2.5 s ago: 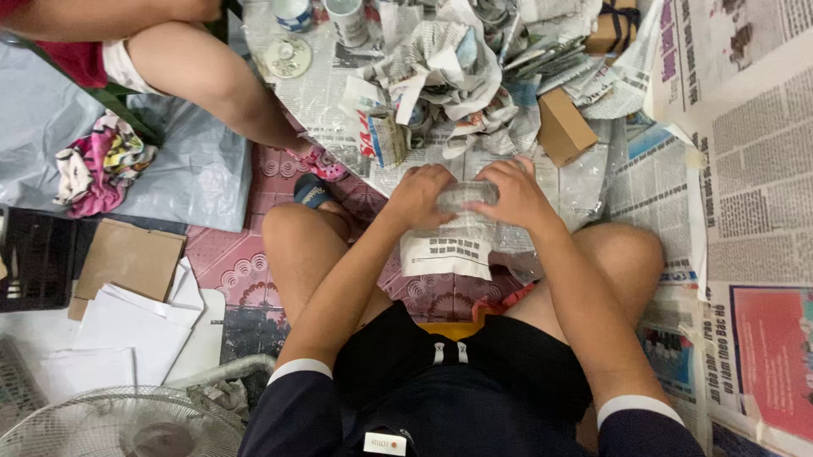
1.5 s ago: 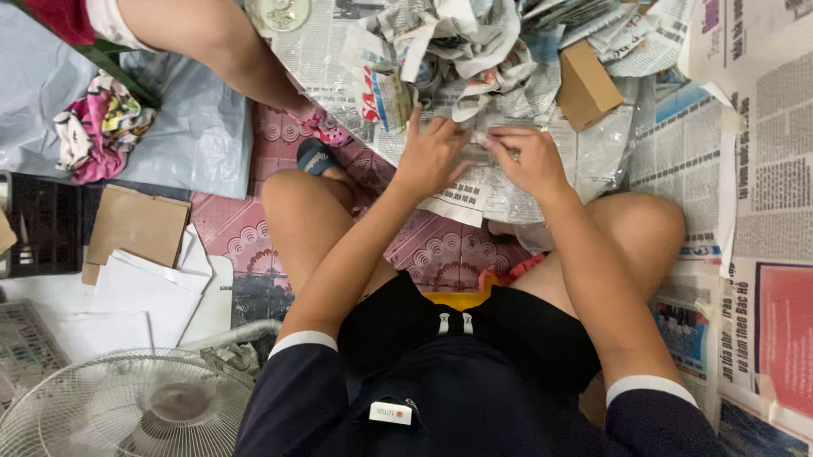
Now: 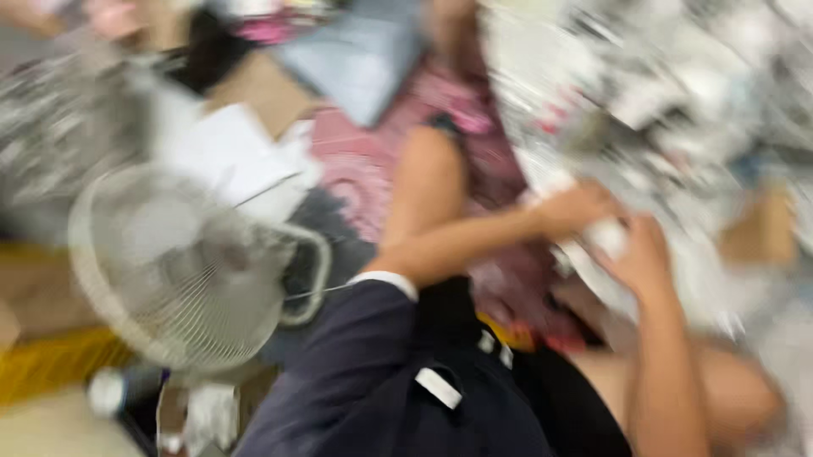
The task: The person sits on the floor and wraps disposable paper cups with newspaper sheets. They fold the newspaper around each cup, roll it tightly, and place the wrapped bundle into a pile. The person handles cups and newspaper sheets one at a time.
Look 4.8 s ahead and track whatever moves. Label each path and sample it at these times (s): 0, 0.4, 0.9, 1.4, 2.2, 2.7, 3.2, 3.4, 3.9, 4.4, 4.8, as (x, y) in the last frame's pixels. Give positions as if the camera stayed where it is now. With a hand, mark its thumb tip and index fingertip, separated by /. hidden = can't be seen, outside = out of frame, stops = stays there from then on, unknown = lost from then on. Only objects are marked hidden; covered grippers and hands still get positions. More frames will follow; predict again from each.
newspaper sheet with black text: (602, 239) (598, 229) (603, 239) (608, 243) (627, 253) (593, 245) (565, 214) (561, 206) (566, 220) (605, 236) (605, 259)
left hand: (589, 225)/(620, 214) (580, 244)/(624, 211) (571, 263)/(621, 233) (594, 261)/(618, 239) (599, 262)/(597, 255) (615, 296)/(651, 234) (586, 233)/(589, 206) (576, 217)/(584, 196) (570, 203)/(599, 202) (610, 266)/(614, 221) (599, 278)/(625, 234)
right hand: (590, 247)/(618, 219) (592, 244)/(621, 211) (600, 251)/(631, 218) (599, 258)/(625, 231) (617, 268)/(654, 233) (570, 289)/(592, 235) (555, 273)/(594, 215) (548, 264)/(586, 218) (575, 268)/(593, 251) (633, 267)/(660, 243) (619, 267)/(623, 266)

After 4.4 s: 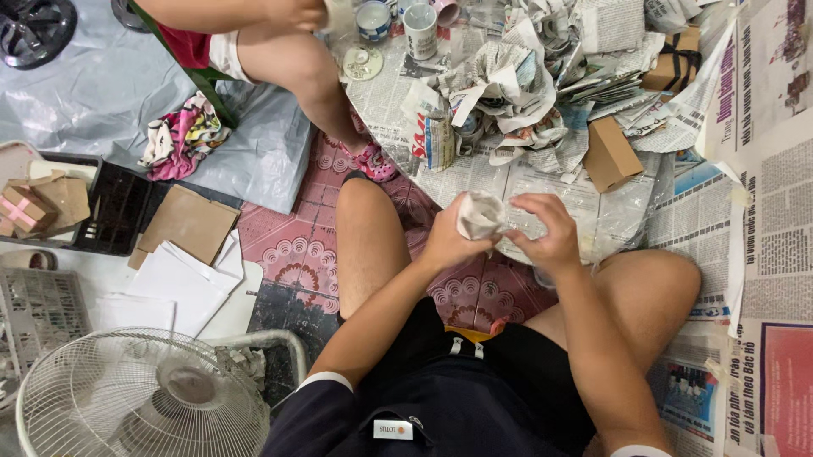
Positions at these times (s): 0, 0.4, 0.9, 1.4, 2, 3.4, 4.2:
newspaper sheet with black text: (479, 217) (488, 235) (489, 234) (488, 243) (498, 252) (557, 19) (480, 39)
left hand: (493, 239)/(481, 203) (491, 252)/(490, 209) (491, 255)/(491, 210) (496, 270)/(498, 232) (493, 273)/(496, 230) (518, 193)/(539, 177) (520, 195)/(542, 169)
right hand: (506, 231)/(515, 205) (501, 237)/(503, 234) (503, 230)/(499, 219) (508, 231)/(497, 224) (552, 235)/(518, 206) (569, 33)/(601, 3) (471, 55)/(481, 8)

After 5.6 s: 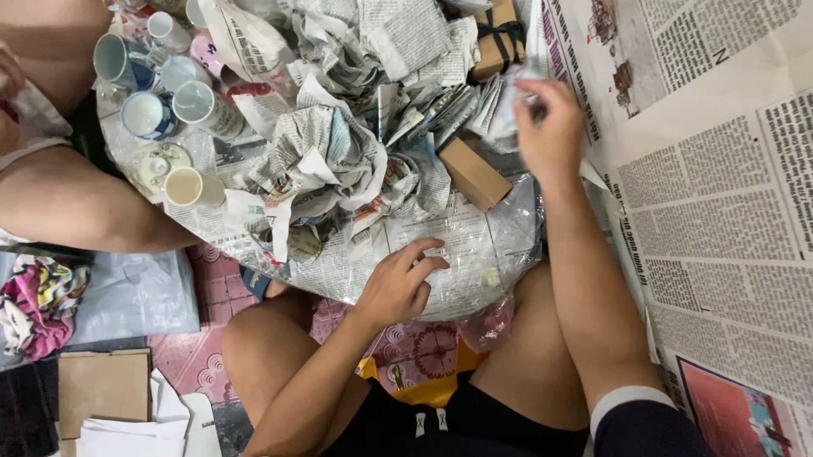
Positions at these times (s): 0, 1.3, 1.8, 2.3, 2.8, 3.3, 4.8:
newspaper sheet with colour pictures: (511, 108) (365, 274) (403, 248) (410, 270) (396, 311) (372, 305) (391, 293)
left hand: (420, 281)/(441, 266) (349, 252)/(370, 255) (405, 316)/(377, 275) (416, 316)/(393, 292) (358, 295)/(358, 302) (358, 276)/(372, 276) (314, 279)/(311, 281)
right hand: (518, 105)/(523, 89) (390, 272)/(389, 250) (399, 224)/(413, 228) (428, 265)/(431, 266) (430, 281)/(438, 281) (402, 348)/(387, 299) (447, 285)/(455, 273)

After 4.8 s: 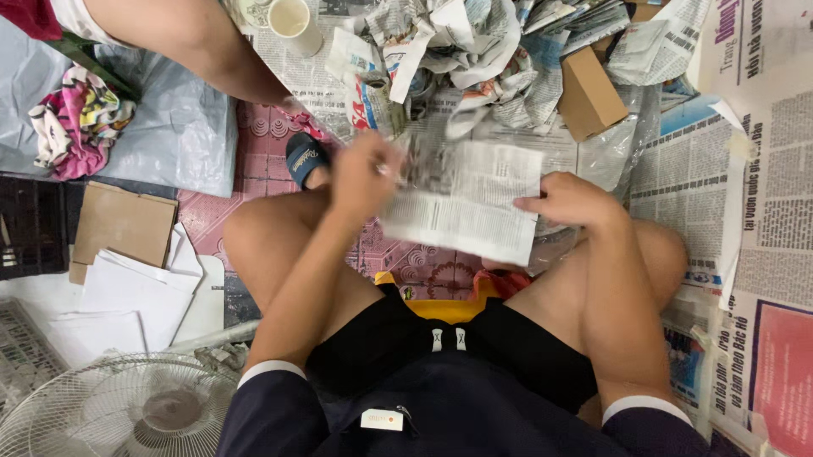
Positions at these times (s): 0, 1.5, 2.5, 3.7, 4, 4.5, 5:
newspaper sheet with colour pictures: (462, 197) (465, 224) (431, 188) (471, 230) (470, 226) (485, 187) (471, 202)
small cream cup: (293, 23) (293, 23) (288, 24) (478, 189) (476, 172) (469, 167) (469, 184)
left hand: (396, 156)/(391, 159) (434, 211)/(435, 198) (314, 63)/(301, 35) (484, 222)/(469, 193) (478, 199)/(458, 179) (476, 200)/(454, 174) (482, 210)/(466, 181)
right hand: (518, 205)/(523, 200) (484, 203)/(476, 198) (471, 185)/(460, 184) (468, 158)/(465, 144) (476, 157)/(467, 143) (524, 135)/(534, 133) (484, 193)/(482, 185)

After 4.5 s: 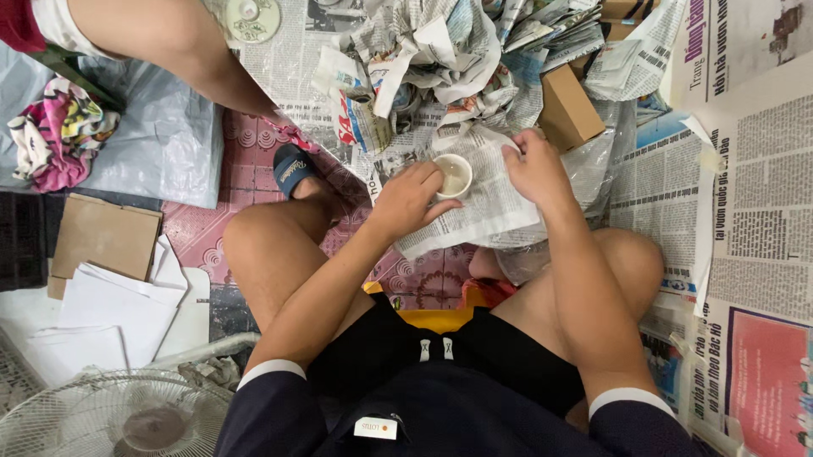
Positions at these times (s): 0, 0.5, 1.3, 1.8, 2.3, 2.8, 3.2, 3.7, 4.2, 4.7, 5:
newspaper sheet with colour pictures: (467, 197) (454, 211) (450, 213) (439, 217) (440, 220) (438, 187) (447, 188) (436, 190) (431, 192) (437, 191) (440, 190)
small cream cup: (451, 176) (451, 193) (445, 190) (447, 184) (449, 185) (450, 186) (466, 178) (461, 181) (456, 181) stops
left hand: (459, 208)/(438, 183) (464, 219)/(450, 191) (451, 184)/(452, 170) (447, 180)/(452, 170) (464, 207)/(464, 180) (450, 230)/(437, 194) (433, 214)/(426, 212) (410, 201)/(387, 192) (408, 168)/(401, 166) (430, 168)/(425, 163) (446, 180)/(444, 172)
right hand: (505, 147)/(515, 145) (466, 202)/(464, 195) (490, 217)/(499, 224) (459, 208)/(455, 195) (465, 221)/(460, 208) (462, 205)/(464, 197) (473, 201)/(479, 192) (480, 224)/(464, 190) (474, 221)/(453, 184) (466, 202)/(463, 189) (467, 204)/(461, 186)

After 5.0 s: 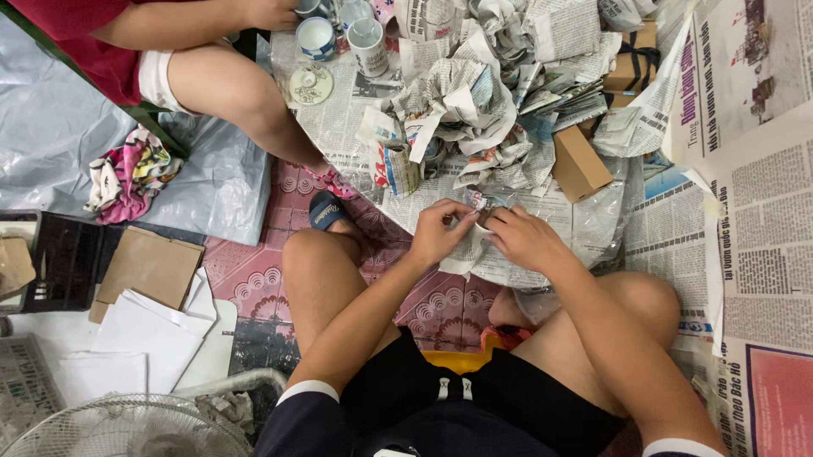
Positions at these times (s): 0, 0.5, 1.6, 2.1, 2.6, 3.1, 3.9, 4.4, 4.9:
left hand: (473, 220)/(471, 213) (472, 226)/(469, 224) (463, 238)/(473, 209) (464, 240)/(470, 218) (444, 268)/(458, 243) (428, 250)/(433, 246) (459, 232)/(460, 223) (460, 241)/(459, 226) (463, 250)/(459, 235)
right hand: (491, 242)/(487, 226) (484, 243)/(480, 210) (486, 245)/(474, 219) (485, 243)/(474, 219) (483, 240)/(471, 215) (485, 237)/(476, 213) (468, 275)/(470, 225) (477, 249)/(471, 240) (474, 245)/(470, 237)

